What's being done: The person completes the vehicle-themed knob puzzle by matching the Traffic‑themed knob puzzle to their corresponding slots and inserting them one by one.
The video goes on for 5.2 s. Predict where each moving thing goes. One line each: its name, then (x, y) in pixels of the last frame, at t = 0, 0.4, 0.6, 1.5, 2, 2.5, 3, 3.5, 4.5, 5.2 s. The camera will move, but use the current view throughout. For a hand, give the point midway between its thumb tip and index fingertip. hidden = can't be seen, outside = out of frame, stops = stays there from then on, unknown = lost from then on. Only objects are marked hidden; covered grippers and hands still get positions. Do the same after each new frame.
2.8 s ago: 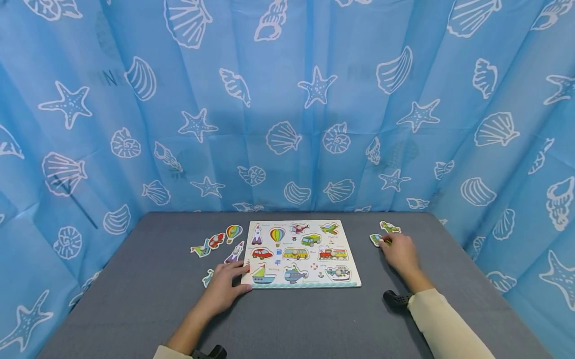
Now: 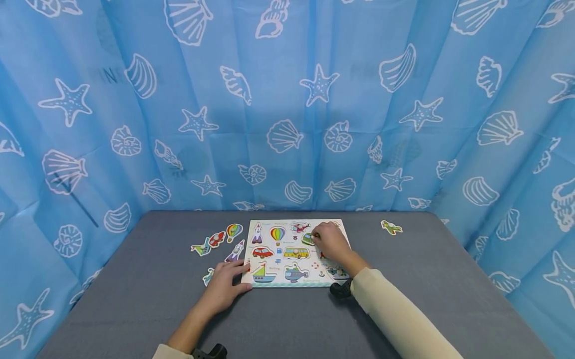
right hand: (317, 238) (316, 238) (316, 239) (315, 239) (316, 240) (326, 232) (347, 224) (369, 221) (392, 229) (392, 232)

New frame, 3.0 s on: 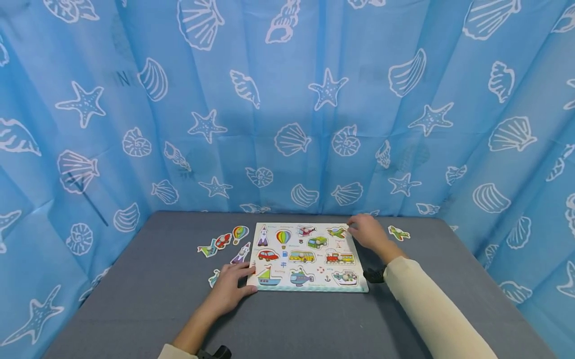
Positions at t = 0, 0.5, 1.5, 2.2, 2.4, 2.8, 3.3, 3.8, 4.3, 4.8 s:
green and yellow airplane puzzle piece: (399, 233) (399, 233) (395, 232) (394, 236) (394, 236) (393, 237) (385, 238) (374, 236) (359, 231) (345, 231)
right hand: (353, 228) (376, 226) (400, 234) (399, 238) (400, 238) (398, 239) (393, 239) (383, 235) (367, 230) (354, 229)

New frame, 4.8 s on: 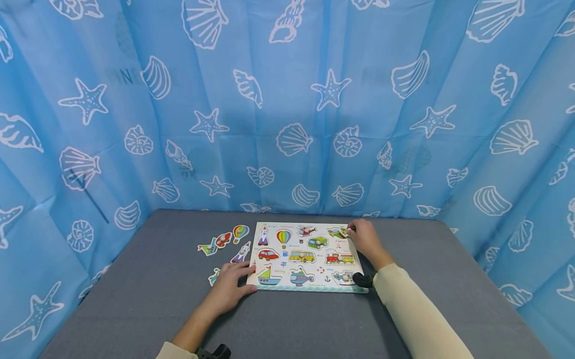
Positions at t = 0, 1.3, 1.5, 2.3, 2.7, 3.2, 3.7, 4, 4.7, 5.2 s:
right hand: (354, 230) (341, 230) (341, 231) (344, 228) (353, 232) (356, 242) (358, 251) stops

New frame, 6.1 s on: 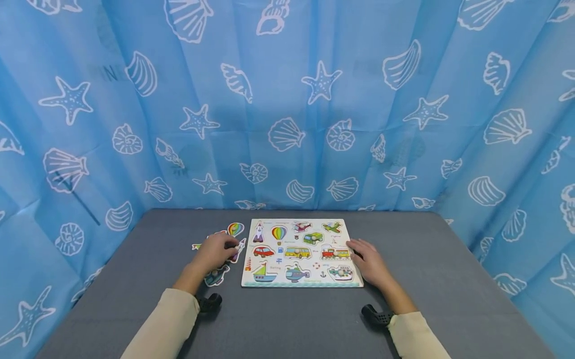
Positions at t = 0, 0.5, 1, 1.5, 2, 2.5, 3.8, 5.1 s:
purple and white rocket puzzle piece: (238, 249) (238, 248) (238, 246) (247, 231) (257, 226) (258, 227) (258, 232) (258, 233)
left hand: (244, 248) (243, 248) (243, 244) (252, 231) (263, 227) (264, 230) (266, 234) (233, 226)

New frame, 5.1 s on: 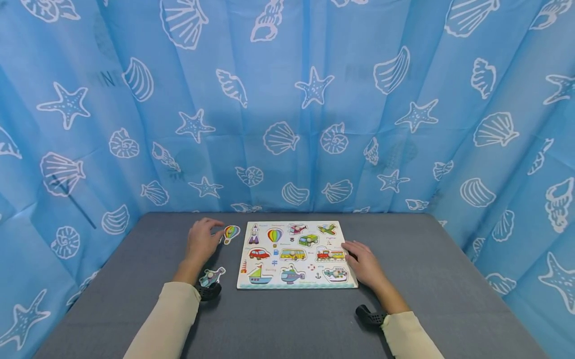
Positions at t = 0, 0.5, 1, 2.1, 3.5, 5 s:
red car puzzle piece: hidden (214, 240) (217, 239) (221, 242) (257, 252) (259, 254)
left hand: (229, 229) (221, 235) (220, 238) (225, 240) (265, 252) (267, 253)

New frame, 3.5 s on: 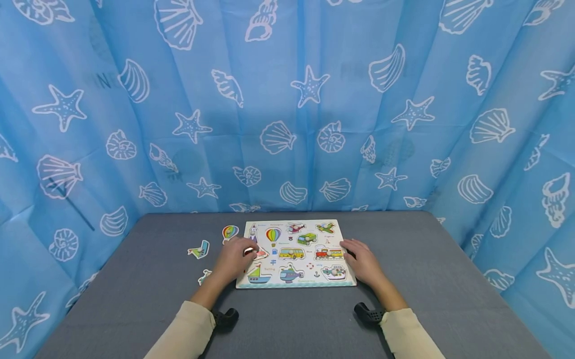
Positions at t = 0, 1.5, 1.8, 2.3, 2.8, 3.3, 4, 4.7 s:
left hand: (263, 251) (266, 252) (265, 253) (255, 252) (234, 245) (216, 242) (209, 245) (207, 250)

